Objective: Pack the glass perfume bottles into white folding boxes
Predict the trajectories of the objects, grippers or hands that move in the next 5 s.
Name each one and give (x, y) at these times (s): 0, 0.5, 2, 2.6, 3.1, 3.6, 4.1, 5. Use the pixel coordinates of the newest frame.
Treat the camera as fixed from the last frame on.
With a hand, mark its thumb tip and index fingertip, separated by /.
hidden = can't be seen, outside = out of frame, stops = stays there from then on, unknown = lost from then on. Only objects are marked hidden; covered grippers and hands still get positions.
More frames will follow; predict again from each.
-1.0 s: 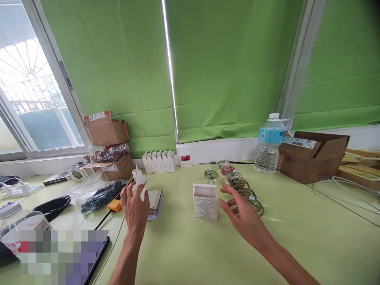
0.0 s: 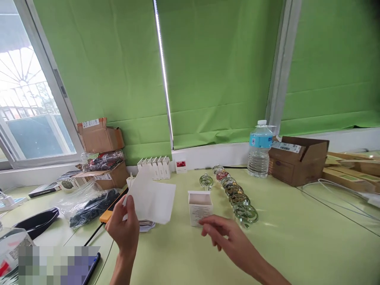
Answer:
white folding box with green picture: (200, 210) (200, 210) (200, 210) (215, 238) (212, 239) (212, 239) (212, 239) (207, 232)
white cardboard insert: (151, 199) (192, 218) (219, 201) (219, 199) (215, 204) (213, 206) (212, 211) (203, 214)
left hand: (132, 199)/(129, 195) (172, 223)/(172, 209) (197, 219)/(195, 199) (204, 227)/(201, 210) (199, 227)/(196, 216) (199, 230)/(200, 224) (199, 232)/(199, 220) (195, 227)/(189, 211)
right hand: (206, 226)/(201, 229) (208, 229)/(193, 222) (230, 200)/(225, 199) (231, 201)/(225, 194) (224, 207)/(220, 199) (227, 207)/(223, 190) (224, 212)/(220, 196) (217, 217)/(214, 215)

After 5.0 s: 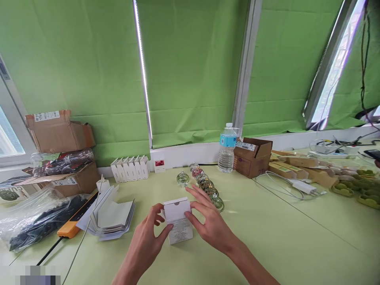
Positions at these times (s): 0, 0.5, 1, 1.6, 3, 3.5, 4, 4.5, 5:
white folding box with green picture: (180, 227) (175, 223) (167, 213) (159, 199) stops
round green glass perfume bottle: (183, 179) (183, 179) (183, 179) (183, 179) (179, 184) (179, 222) (182, 223) (180, 220) (177, 220)
left hand: (169, 224)/(164, 209) (164, 221)/(160, 206) (161, 218)/(156, 203) (156, 213)/(154, 205) (148, 203)/(144, 196) (166, 219)/(168, 215) (175, 226)/(174, 218) stops
right hand: (189, 212)/(187, 210) (188, 213)/(181, 213) (184, 219)/(179, 201) (170, 233)/(173, 205) (178, 188)/(185, 179) (176, 225)/(183, 205) (188, 218)/(186, 214) (189, 232)/(188, 230) (194, 230)/(189, 230)

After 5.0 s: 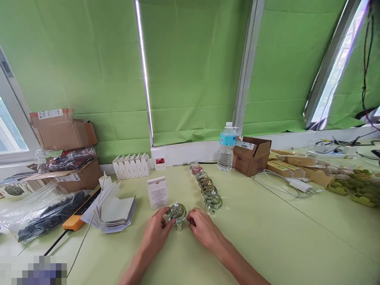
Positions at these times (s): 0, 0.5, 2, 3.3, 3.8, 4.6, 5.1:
left hand: (174, 220)/(173, 212) (173, 219)/(174, 212) (172, 220)/(174, 213) (173, 219)/(174, 213) (173, 219)/(174, 212) (174, 221)/(174, 213) (154, 196)/(150, 184)
right hand: (194, 224)/(188, 225) (179, 201)/(177, 200) (176, 204)/(174, 207) (180, 200)/(178, 193) (179, 211)/(173, 198) (176, 216)/(177, 214) (179, 218)/(179, 215)

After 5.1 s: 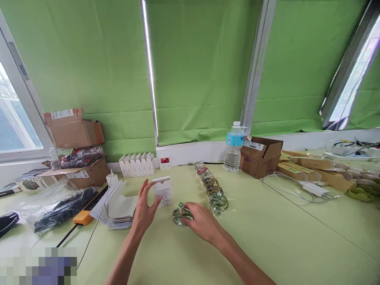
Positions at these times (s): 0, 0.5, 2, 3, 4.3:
white folding box with green picture: (163, 192) (169, 199) (178, 210) (179, 208) (182, 207)
round green glass perfume bottle: (182, 216) (188, 196) (185, 209) (181, 211) hidden
left hand: (159, 196)/(155, 183) (164, 200)/(166, 199) (178, 216)/(178, 202) (177, 216)/(178, 201) (175, 204)/(172, 202)
right hand: (184, 218)/(183, 215) (189, 200)/(192, 200) (183, 214)/(179, 208) (183, 213)/(182, 218) (194, 202)/(189, 187)

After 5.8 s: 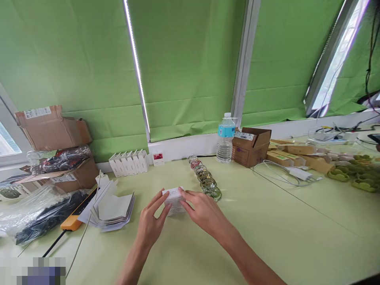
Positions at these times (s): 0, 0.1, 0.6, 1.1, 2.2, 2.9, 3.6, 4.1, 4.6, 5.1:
white folding box with green picture: (174, 202) (174, 202) (173, 204) (174, 205) (171, 172) (167, 157) stops
left hand: (168, 206)/(169, 194) (168, 205)/(169, 193) (163, 203)/(163, 191) (169, 210)/(166, 202) (159, 198)/(160, 199) (159, 194)/(161, 202) (160, 196)/(163, 205) stops
right hand: (183, 202)/(177, 189) (182, 204)/(177, 187) (172, 226)/(170, 199) (178, 212)/(177, 198) (173, 177)/(176, 171) (168, 160)/(171, 158) (167, 162)/(169, 161) (167, 161)/(169, 159) (165, 162)/(166, 160) (148, 162)/(149, 155)

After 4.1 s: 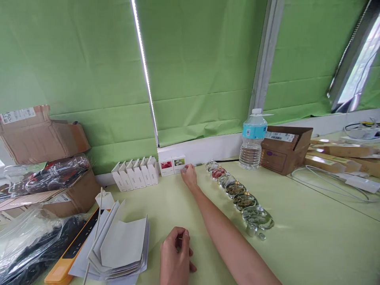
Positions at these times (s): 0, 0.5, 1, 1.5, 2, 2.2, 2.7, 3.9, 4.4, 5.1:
white folding box: (153, 170) (153, 170) (153, 170) (153, 171) (156, 189) (162, 203) (191, 233) (211, 226) stops
white cardboard insert: hidden hidden hidden hidden hidden hidden hidden (100, 235) (120, 244) (184, 261)
left hand: (190, 228)/(192, 239) (191, 229)/(193, 240) (190, 232)/(192, 241) (188, 233)/(192, 243) (182, 233)/(184, 234) (169, 232)/(163, 224) (192, 250)/(185, 235) (109, 240)/(106, 231) (100, 245)/(106, 237) (150, 268)/(147, 242)
right hand: (182, 170)/(184, 167) (179, 171)/(181, 168) (161, 173)/(161, 164) (154, 175)/(153, 171) (157, 183)/(157, 186) (162, 197)/(163, 201) (205, 234)/(212, 242) (229, 246)/(230, 247) (229, 250)/(225, 247) (235, 283)/(205, 259)

